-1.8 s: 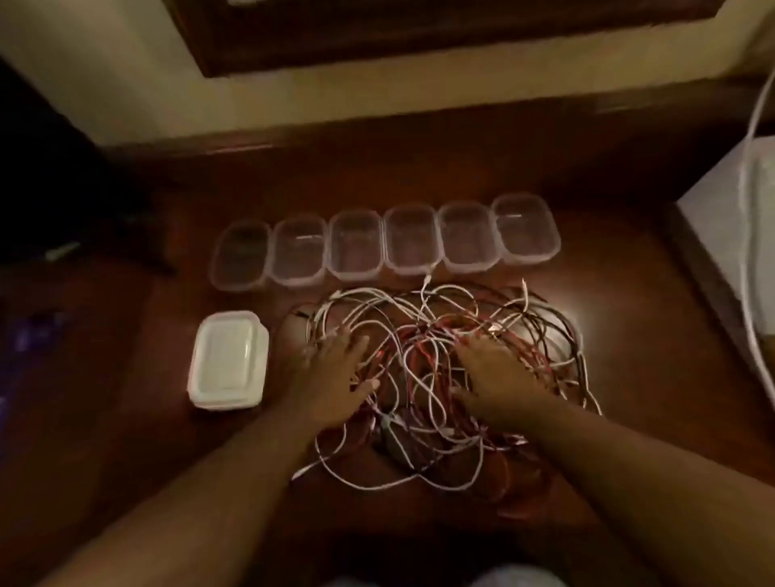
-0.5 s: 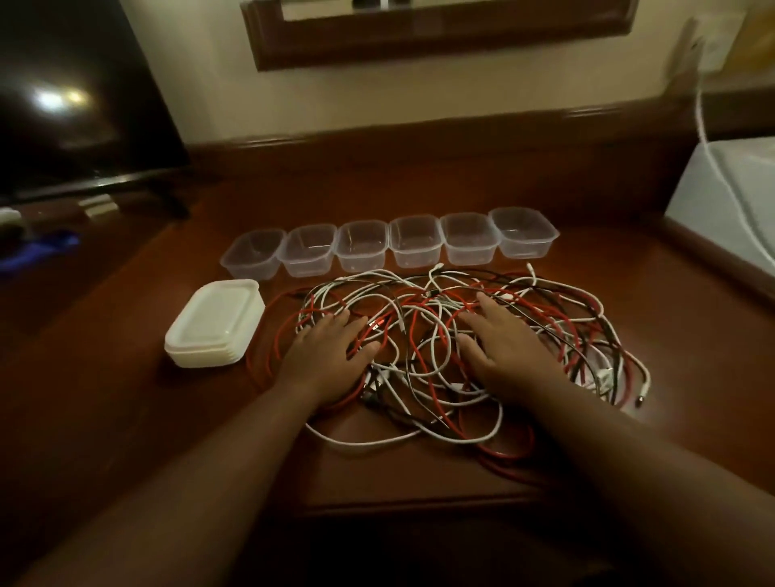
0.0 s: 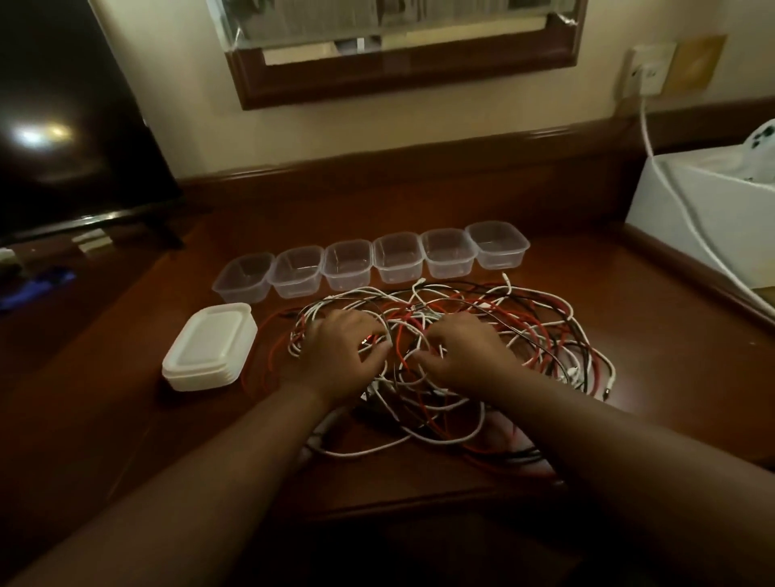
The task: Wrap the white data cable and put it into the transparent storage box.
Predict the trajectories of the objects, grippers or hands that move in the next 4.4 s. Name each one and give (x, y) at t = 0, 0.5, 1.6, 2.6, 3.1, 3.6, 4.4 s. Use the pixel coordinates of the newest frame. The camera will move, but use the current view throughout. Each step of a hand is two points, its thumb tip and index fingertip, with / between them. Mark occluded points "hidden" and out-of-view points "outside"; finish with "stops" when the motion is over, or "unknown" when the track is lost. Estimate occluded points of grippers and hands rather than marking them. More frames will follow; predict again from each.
white data cable: (406, 345) (402, 310) (381, 262) (389, 275) (416, 210) (377, 231) (427, 197)
left hand: (389, 342)/(386, 332) (382, 350)/(387, 344) (368, 326)/(369, 342) (392, 246)/(400, 265) (402, 315)/(407, 318) (342, 146)/(344, 156) (415, 323)/(417, 310)
right hand: (411, 347)/(424, 350) (426, 244)/(409, 257) (408, 203)/(384, 227) (377, 299)/(373, 294) (408, 207)/(392, 226) (359, 287)/(371, 273) (417, 201)/(404, 246)

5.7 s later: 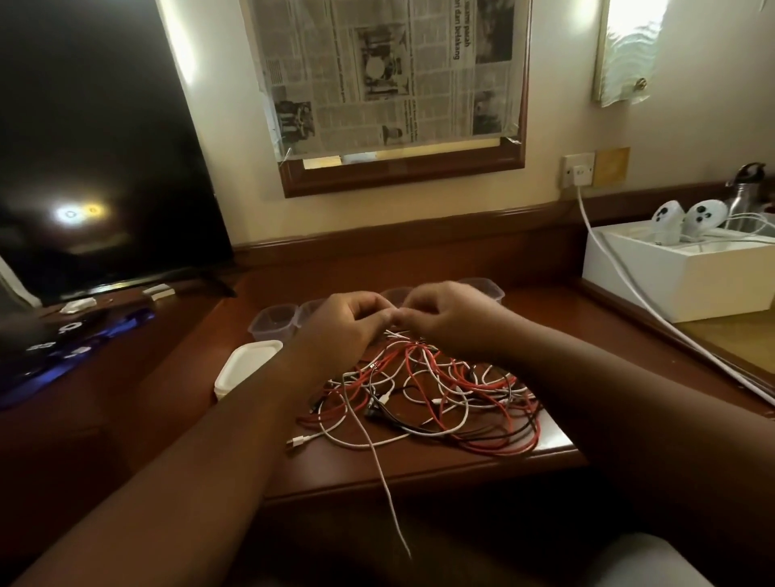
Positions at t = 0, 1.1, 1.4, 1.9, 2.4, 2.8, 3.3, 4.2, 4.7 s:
white data cable: (381, 333) (401, 329) (406, 322) (409, 314) (414, 318) (427, 289) (414, 331) (423, 311) (396, 342)
left hand: (395, 312)/(401, 324) (400, 330)/(409, 324) (397, 318)/(404, 324) (403, 337)/(404, 329) (401, 322)/(406, 326) (408, 336)/(416, 330) (402, 320)/(406, 327) (400, 364)/(406, 359) (417, 345)/(403, 337)
right hand: (387, 313)/(396, 321) (404, 317)/(425, 349) (412, 289)/(417, 312) (389, 314)/(411, 344) (406, 269)/(404, 282) (396, 312)/(421, 331) (399, 286)/(423, 341) (382, 324)/(412, 354) (389, 296)/(404, 363)

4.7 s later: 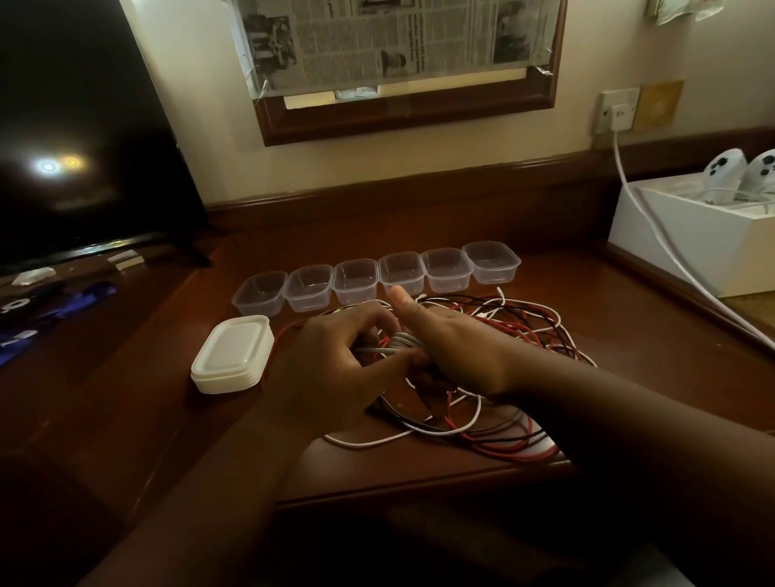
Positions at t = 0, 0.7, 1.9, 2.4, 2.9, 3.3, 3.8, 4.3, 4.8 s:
white data cable: (397, 345) (406, 328) (401, 324) (402, 323) (406, 328) (412, 316) (417, 307) (409, 304) (402, 310)
left hand: (426, 350)/(406, 333) (396, 294)/(399, 319) (404, 309)/(402, 310) (403, 307)/(402, 304) (413, 312)/(405, 305) (383, 307)/(395, 295) (396, 301)/(405, 298) (398, 306)/(399, 287) (388, 304)/(388, 286)
right hand: (389, 282)/(409, 378) (411, 296)/(389, 312) (408, 316)/(400, 305) (406, 306)/(402, 300) (409, 306)/(403, 323) (417, 296)/(417, 306) (423, 288)/(422, 296) (417, 289)/(415, 299) (425, 290)/(409, 298)

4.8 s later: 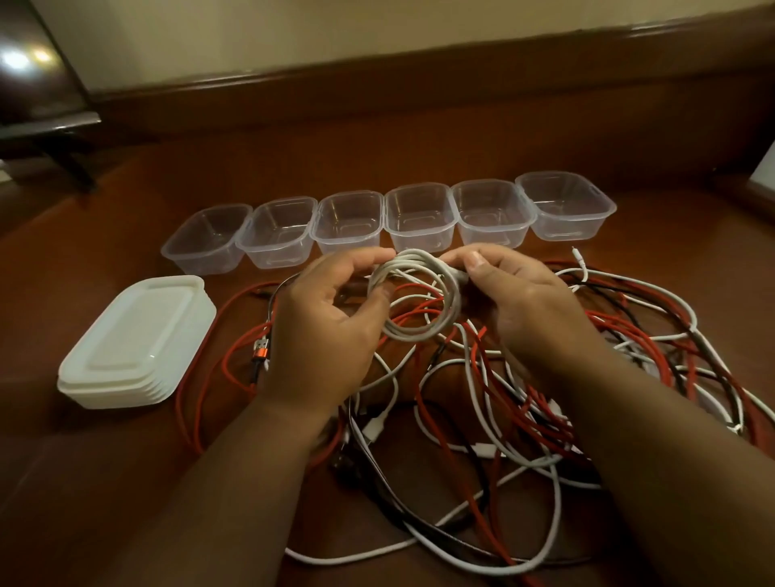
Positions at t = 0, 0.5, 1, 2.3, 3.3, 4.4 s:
white data cable: (415, 294) (416, 310) (435, 315) (450, 309) (411, 208) (435, 205)
left hand: (389, 282)/(391, 247) (387, 288)/(399, 248) (410, 294)/(414, 272) (412, 303)/(407, 297) (395, 196)/(393, 203) (434, 218)/(436, 218)
right hand: (463, 258)/(430, 272) (460, 308)/(452, 323) (440, 270)/(453, 321) (455, 264)/(457, 293) (450, 307)/(457, 275) (456, 303)/(457, 278)

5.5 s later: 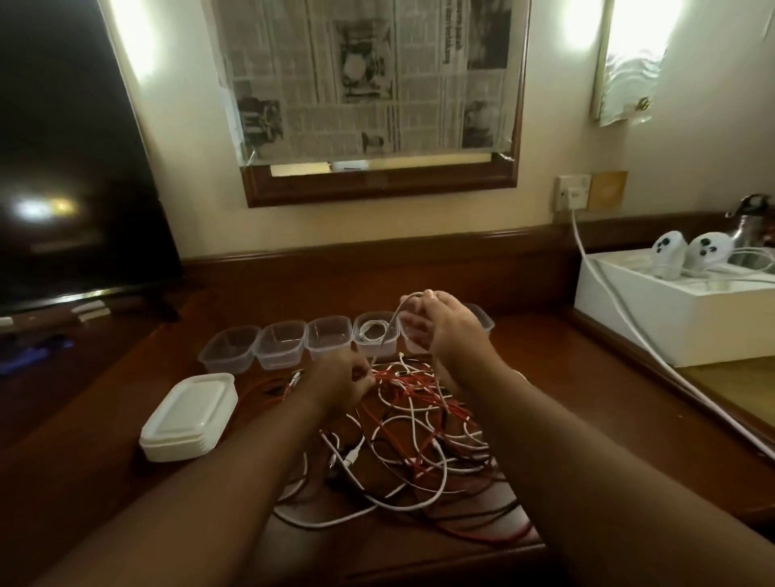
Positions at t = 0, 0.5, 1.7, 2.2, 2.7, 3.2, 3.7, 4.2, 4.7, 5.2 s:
white data cable: (394, 321) (366, 312) (398, 313) (466, 270) (402, 300) (448, 241) (397, 281) (351, 501) (347, 518) (401, 516)
left hand: (372, 378)/(370, 381) (342, 297)/(338, 300) (390, 305)/(398, 319) (433, 400)/(440, 393) (402, 325)/(398, 332) (391, 327)/(388, 334) (367, 312)/(372, 326) (331, 337)/(321, 356) (349, 372)/(374, 389) (409, 400)/(386, 371)
right hand: (423, 295)/(406, 302) (365, 321)/(386, 300) (379, 366)/(392, 359) (448, 267)/(452, 282) (406, 326)/(414, 328) (424, 265)/(428, 270) (399, 307)/(404, 310) (357, 489)/(334, 442) (346, 390)/(349, 438) (385, 379)/(354, 415)

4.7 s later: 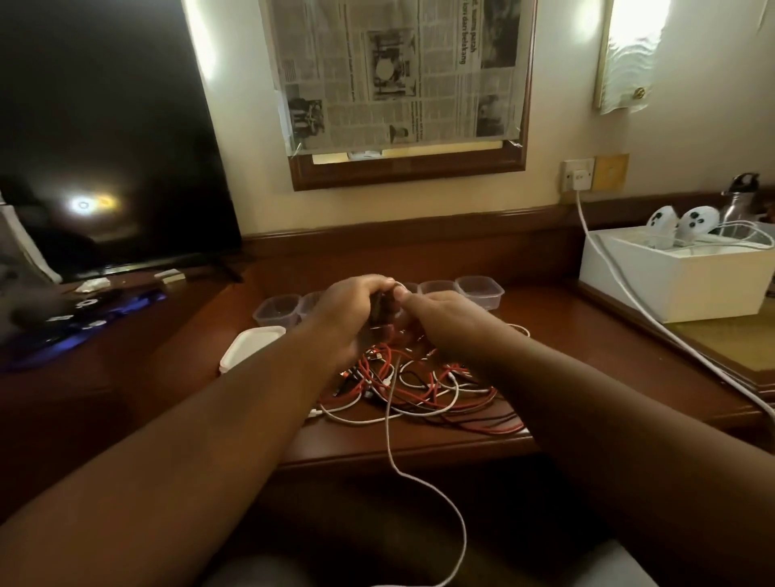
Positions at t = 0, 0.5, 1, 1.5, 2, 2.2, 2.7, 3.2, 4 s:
white data cable: (392, 375) (429, 363) (417, 325) (400, 285) (398, 291) (419, 274) (396, 278) (412, 276) (392, 301)
left hand: (392, 285)/(409, 296) (435, 285)/(419, 275) (416, 349)/(432, 351) (396, 285)/(406, 290) (395, 280)/(399, 288) (408, 310)/(424, 312) (378, 286)/(383, 295) (389, 308)/(391, 326) (407, 294)/(401, 308)
right hand: (393, 290)/(393, 327) (418, 285)/(399, 301) (403, 277)/(392, 281) (409, 215)/(405, 232) (397, 252)/(416, 289) (420, 235)/(409, 252) (413, 238)/(409, 278) (374, 287)/(393, 311) (401, 267)/(392, 310)

